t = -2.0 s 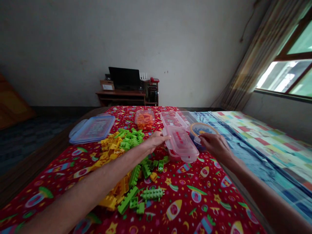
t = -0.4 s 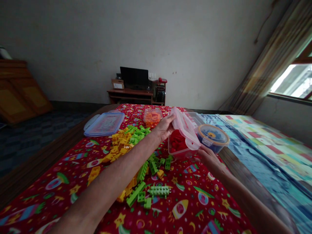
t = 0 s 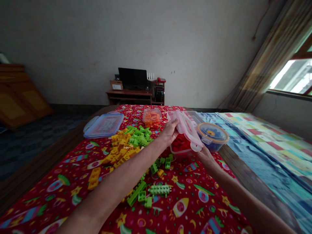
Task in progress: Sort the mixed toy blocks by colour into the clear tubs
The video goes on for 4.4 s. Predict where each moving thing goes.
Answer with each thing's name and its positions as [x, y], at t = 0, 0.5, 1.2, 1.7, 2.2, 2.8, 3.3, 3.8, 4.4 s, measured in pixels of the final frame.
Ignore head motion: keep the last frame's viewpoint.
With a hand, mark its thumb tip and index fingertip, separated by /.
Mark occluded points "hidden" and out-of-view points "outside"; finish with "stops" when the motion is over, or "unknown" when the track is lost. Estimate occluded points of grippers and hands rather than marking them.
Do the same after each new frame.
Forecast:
pink-rimmed rectangular lid: [188, 130] [188, 133] [185, 135] [146, 108] [83, 110] [105, 122] [105, 122] [102, 125] [102, 125]
clear rectangular tub: [184, 146] [185, 148] [185, 147] [183, 146] [182, 145] [182, 144] [181, 144] [167, 136] [128, 134]
red toy blocks: [181, 144] [182, 146] [182, 144] [182, 143] [179, 142] [179, 141] [178, 140] [164, 135] [119, 145]
left hand: [179, 118]/[180, 119] [178, 124]/[179, 124] [175, 131]/[174, 132] [132, 102]/[133, 102] [83, 103]/[80, 104] [116, 122]/[114, 123] [115, 121]/[117, 121] [122, 146]/[131, 136] [133, 138]/[137, 128]
right hand: [190, 147]/[188, 137] [194, 148]/[190, 142] [197, 142]/[197, 143] [196, 147]/[192, 145] [196, 148]/[192, 145] [197, 149]/[194, 147] [195, 149]/[192, 146] [187, 132]/[182, 130] [142, 131]/[140, 124]

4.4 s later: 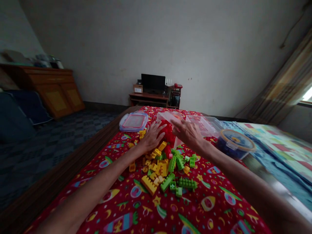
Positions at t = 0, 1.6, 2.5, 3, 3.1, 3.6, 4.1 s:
clear rectangular tub: [171, 127] [174, 125] [169, 122] [177, 122] [180, 123] [189, 124] [207, 146]
red toy blocks: [169, 134] [165, 139] [170, 142] [172, 151] [172, 150] [166, 142] [165, 137]
left hand: [163, 133]/[165, 126] [90, 149]/[92, 151] [159, 136]/[161, 127] [172, 138]/[172, 140] [172, 137]/[172, 139] [175, 144]/[173, 145] [184, 186]/[191, 175]
right hand: [175, 128]/[172, 122] [178, 135]/[172, 123] [174, 130]/[167, 116] [184, 128]/[180, 117] [189, 127]/[185, 119] [201, 127]/[196, 119] [222, 150]/[215, 142]

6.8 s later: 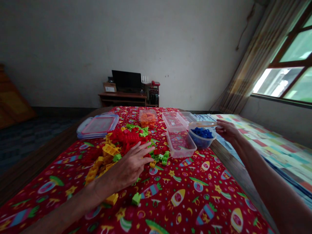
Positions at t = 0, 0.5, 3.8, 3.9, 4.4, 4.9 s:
round orange-rimmed lid: [203, 124] [186, 113] [98, 124] stops
round clear tub: [202, 137] [202, 137] hidden [197, 123] [146, 124] [131, 124]
blue toy blocks: [202, 136] [202, 136] hidden [196, 122] [145, 126] [129, 129]
pile of green and yellow blocks: [123, 164] [123, 167] [124, 171] [121, 176] stops
left hand: [141, 162]/[154, 163] [141, 151]/[149, 143] [127, 159]/[135, 150] [128, 158]/[135, 149] [128, 136]/[132, 123] [127, 139]/[129, 124]
right hand: [214, 123]/[217, 120] [201, 112]/[202, 108] unknown

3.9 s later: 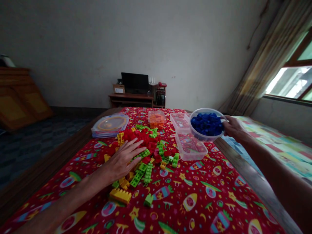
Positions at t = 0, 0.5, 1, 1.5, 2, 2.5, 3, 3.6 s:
round clear tub: [207, 125] [158, 125] [146, 125] [148, 121] [149, 121] [147, 119] [143, 113] [144, 114]
blue toy blocks: [207, 124] [158, 127] [146, 129] [149, 136] [149, 143] stops
left hand: [140, 158]/[146, 149] [140, 136]/[143, 124] [138, 139]/[140, 125] [138, 138]/[143, 127] [142, 143]/[146, 137] [140, 137]/[143, 131] [137, 135]/[142, 127] [143, 143]/[148, 141]
right hand: [223, 122]/[218, 121] [169, 117]/[167, 116] [151, 114]/[148, 113] [153, 115]/[148, 110] [148, 124]/[140, 116] [147, 122]/[140, 114] [146, 117]/[137, 106] [147, 118]/[138, 106]

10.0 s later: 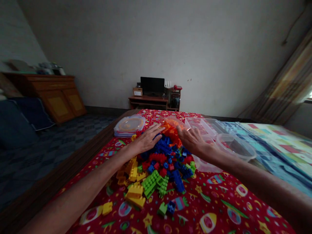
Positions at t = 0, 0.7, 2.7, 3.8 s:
small clear tub: [174, 128] [173, 127] [180, 122] [179, 122]
orange toy blocks: [172, 131] [173, 139] [173, 145] [175, 146]
left hand: [161, 136]/[165, 129] [168, 145]/[167, 142] [165, 147]/[168, 141] [165, 146]/[169, 140]
right hand: [184, 137]/[176, 129] [185, 133]/[175, 124] [182, 123]/[183, 123] [183, 127]/[180, 125]

